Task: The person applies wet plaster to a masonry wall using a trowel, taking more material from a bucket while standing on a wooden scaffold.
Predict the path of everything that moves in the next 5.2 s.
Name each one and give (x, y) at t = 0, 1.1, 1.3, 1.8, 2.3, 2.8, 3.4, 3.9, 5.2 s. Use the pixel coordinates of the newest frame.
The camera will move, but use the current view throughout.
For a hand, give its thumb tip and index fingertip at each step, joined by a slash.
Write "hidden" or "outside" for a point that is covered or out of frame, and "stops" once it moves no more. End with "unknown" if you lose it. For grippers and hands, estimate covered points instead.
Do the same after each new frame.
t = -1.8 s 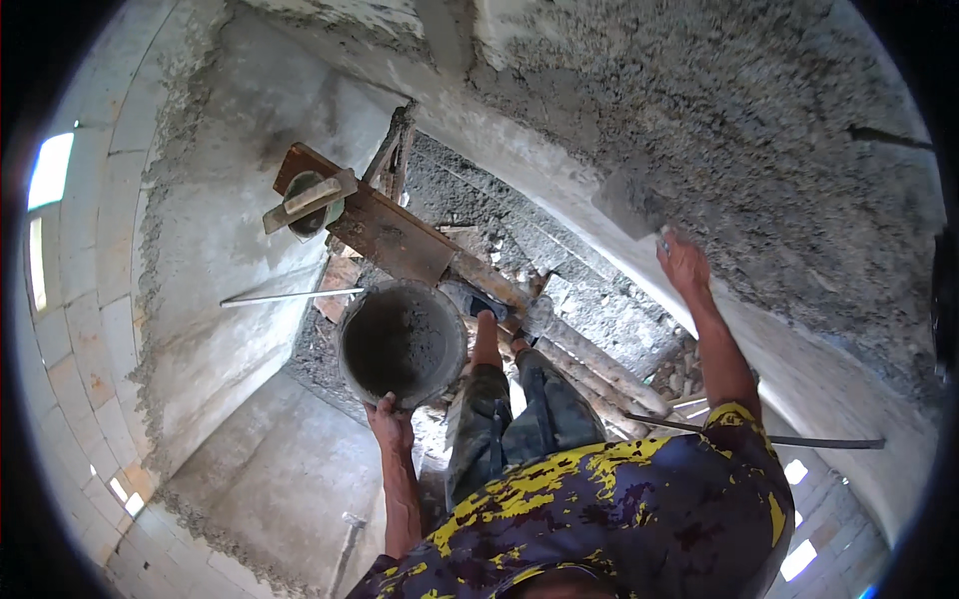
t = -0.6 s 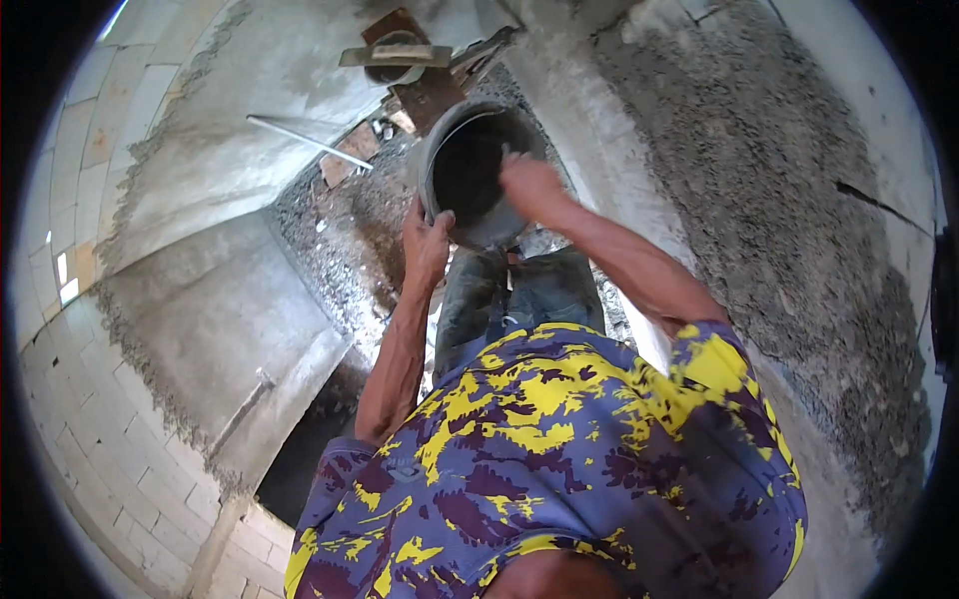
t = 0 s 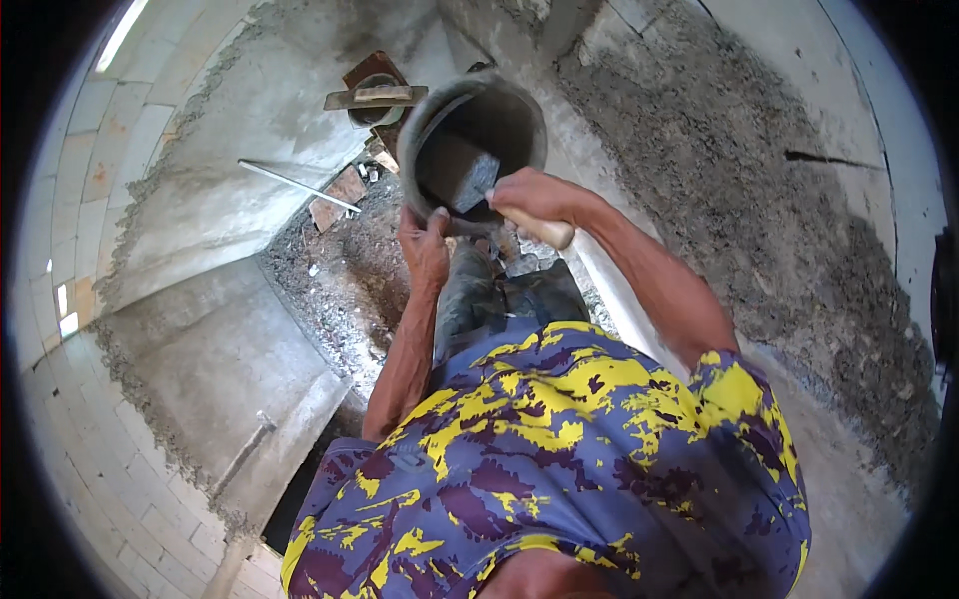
grey plaster bucket: (472, 153) (471, 174) (399, 211) (370, 248) (469, 146) (475, 145) (404, 199) (358, 259) (482, 148)
wooden-handled metal trowel: (470, 183) (499, 176) (400, 240) (629, 79) (485, 161) (473, 185) (413, 188) (596, 45) (471, 168)
left hand: (443, 210)/(427, 181) (440, 218)/(426, 197) (384, 258)/(373, 239) (350, 283)/(338, 274) (445, 188)/(430, 167) (445, 198)/(433, 167) (383, 248)/(369, 233) (350, 282)/(336, 273) (435, 209)/(424, 186)
right hand: (502, 199)/(512, 212) (525, 223)/(537, 210) (460, 270)/(463, 260) (634, 119)/(640, 125) (519, 178)/(522, 180) (496, 209)/(501, 210) (471, 220)/(479, 211) (611, 75)/(613, 80) (487, 178)/(487, 199)

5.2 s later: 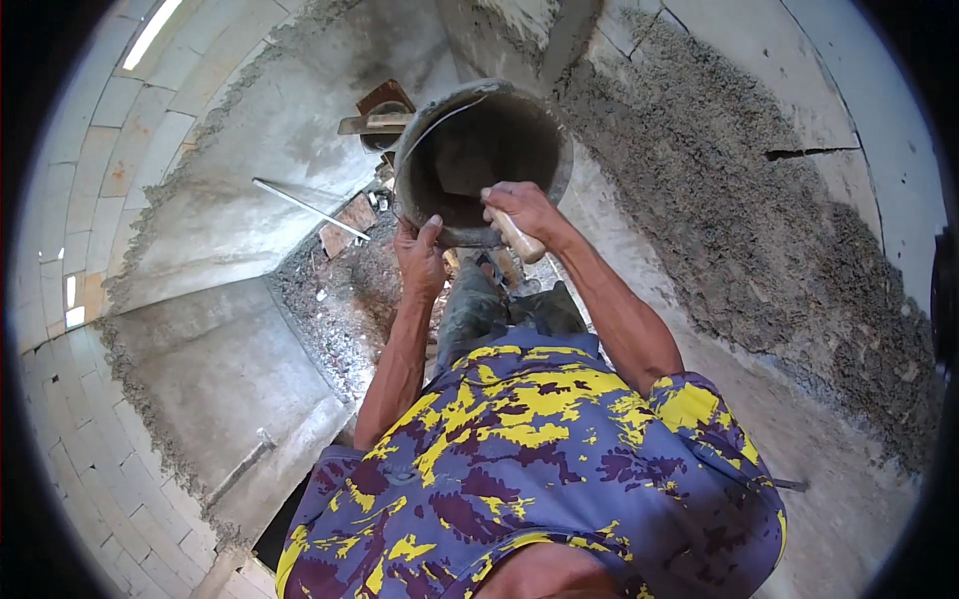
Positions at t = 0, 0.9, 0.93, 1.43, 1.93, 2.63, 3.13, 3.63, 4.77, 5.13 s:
grey plaster bucket: (482, 162) (506, 182) (506, 185) (511, 185) (386, 239) (477, 196) (548, 165) (535, 129) (528, 135) (515, 128)
wooden-handled metal trowel: (472, 180) (557, 207) (565, 208) (519, 215) (368, 282) (588, 203) (552, 162) (542, 135) (503, 164) (533, 150)
left hand: (438, 217)/(428, 196) (466, 227)/(441, 190) (466, 230)/(441, 192) (480, 223)/(459, 186) (368, 293)/(357, 283) (442, 229)/(429, 213) (502, 199)/(491, 166) (501, 171)/(490, 141) (468, 185)/(461, 153) (473, 180)/(461, 154)
right hand: (486, 189)/(487, 209) (576, 220)/(591, 227) (584, 227)/(599, 235) (529, 245)/(532, 239) (437, 294)/(442, 283) (626, 240)/(627, 233) (589, 187)/(590, 177) (565, 154)/(565, 148) (521, 180)/(525, 182) (568, 172)/(577, 162)

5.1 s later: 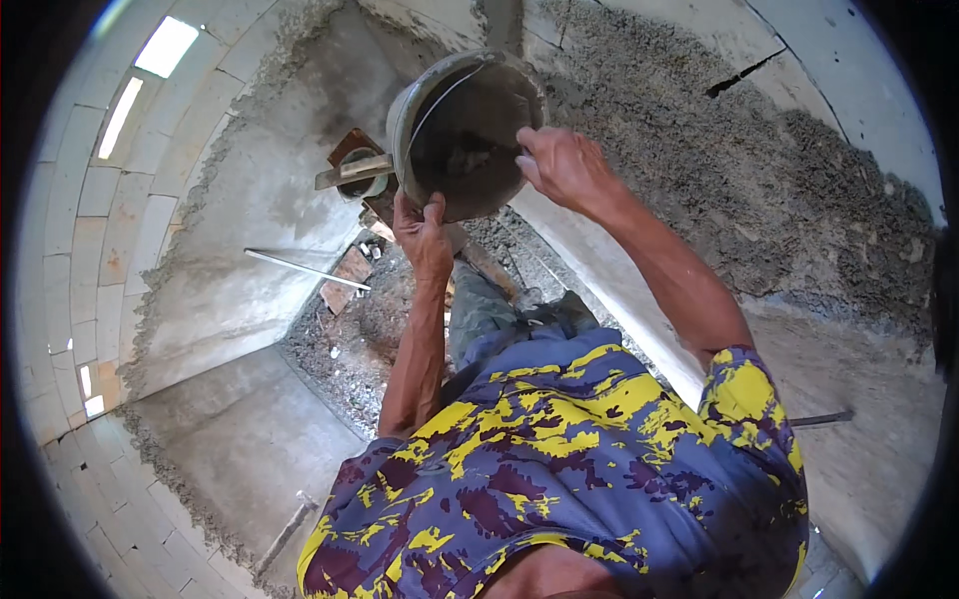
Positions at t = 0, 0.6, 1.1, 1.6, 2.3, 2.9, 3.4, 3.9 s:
grey plaster bucket: (466, 136) (518, 169) (420, 241) (347, 340) (362, 274) (331, 301) (289, 288) (316, 287)
wooden-handled metal trowel: (487, 151) (521, 215) (427, 240) (598, 101) (591, 304) (507, 117) (508, 99) (491, 119)
left hand: (440, 192)/(423, 172) (476, 214)/(459, 186) (396, 287)/(384, 276) (331, 378)/(318, 376) (348, 326)/(340, 323) (319, 333)/(324, 331) (279, 322)/(280, 318) (302, 317)/(304, 315)
right hand: (524, 163)/(530, 152) (522, 221)/(516, 211) (470, 263)/(474, 249) (594, 117)/(595, 124) (595, 323)/(600, 324) (512, 137)/(523, 134) (517, 117)/(527, 107) (507, 145)/(515, 139)

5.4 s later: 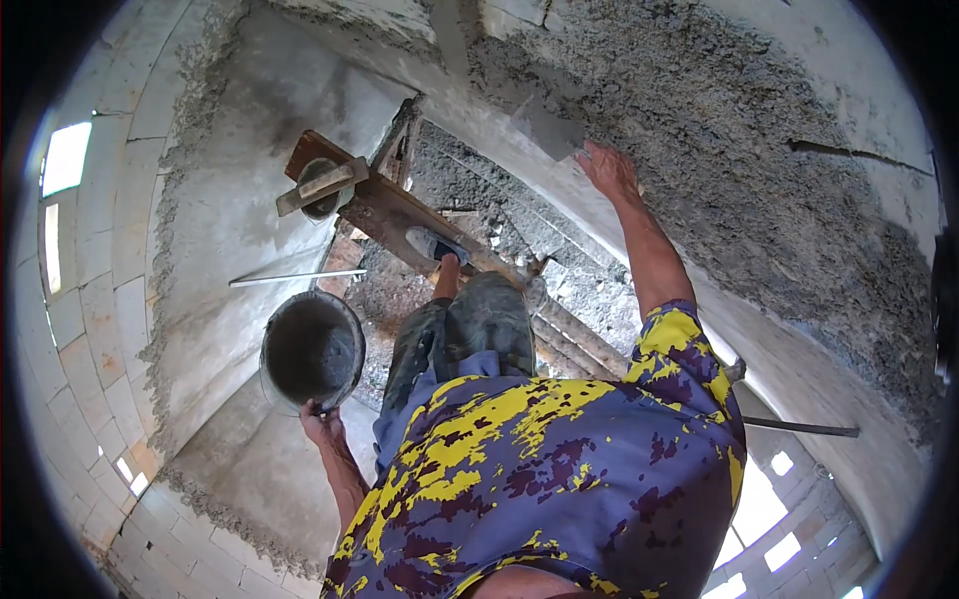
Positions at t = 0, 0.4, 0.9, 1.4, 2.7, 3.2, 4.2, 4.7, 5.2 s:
grey plaster bucket: (312, 352) (325, 359) (347, 369) (368, 350) (436, 401) hidden hidden hidden hidden
wooden-handled metal trowel: (556, 132) (569, 131) (543, 193) (518, 256) (587, 215) (564, 258) (604, 293) (583, 265) (532, 227)
left hand: (307, 398)/(307, 392) (321, 396)/(321, 391) (344, 403)/(347, 403) (372, 401)/(370, 399) (449, 420)/(467, 423) (459, 360)/(476, 352) (420, 358)/(426, 343) (398, 343)/(415, 342) (317, 326)/(330, 325)
right hand: (582, 152)/(589, 144) (594, 161)/(606, 156) (494, 245)/(501, 246) (536, 288)/(550, 283) (610, 232)/(620, 220) (580, 283)/(593, 279) (598, 319)/(605, 318) (582, 289)/(598, 283) (535, 257)/(553, 249)

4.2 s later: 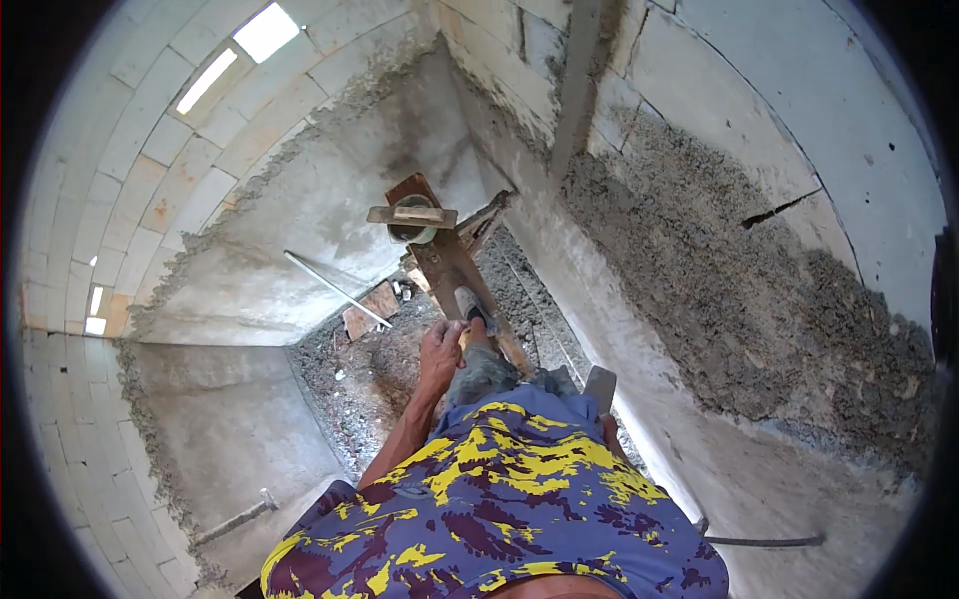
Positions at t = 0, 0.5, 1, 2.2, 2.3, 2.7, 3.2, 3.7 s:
wooden-handled metal trowel: (599, 392) (591, 359) (563, 309) (554, 263) (542, 240) (529, 193) (540, 274) (501, 321)
left hand: (460, 320)/(465, 319) (445, 309)/(454, 321) (385, 276)/(393, 284) (303, 146)/(309, 147) (307, 96)/(313, 96) outside outside outside
right hand: (587, 412)/(592, 416) (583, 377)/(598, 379) (557, 332)/(573, 333) (545, 279)/(561, 285) (529, 257)/(545, 264) (509, 215)/(524, 221) (511, 288)/(520, 290) (481, 307)/(486, 315)

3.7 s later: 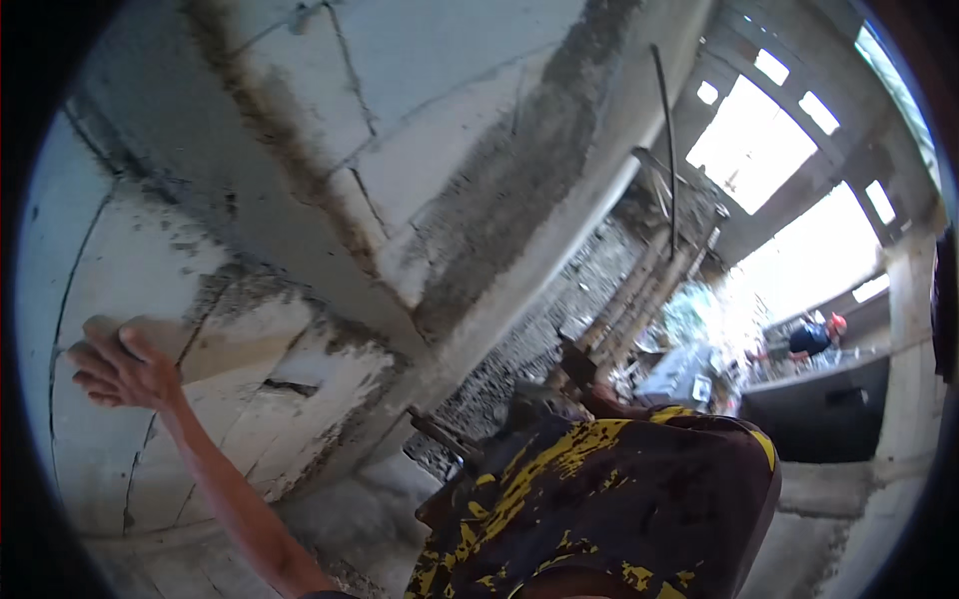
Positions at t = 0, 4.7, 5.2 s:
wooden-handled metal trowel: (578, 367) (561, 200) (566, 209)
right hand: (572, 388)/(575, 383) (560, 209)/(555, 218) (565, 220)/(558, 228)

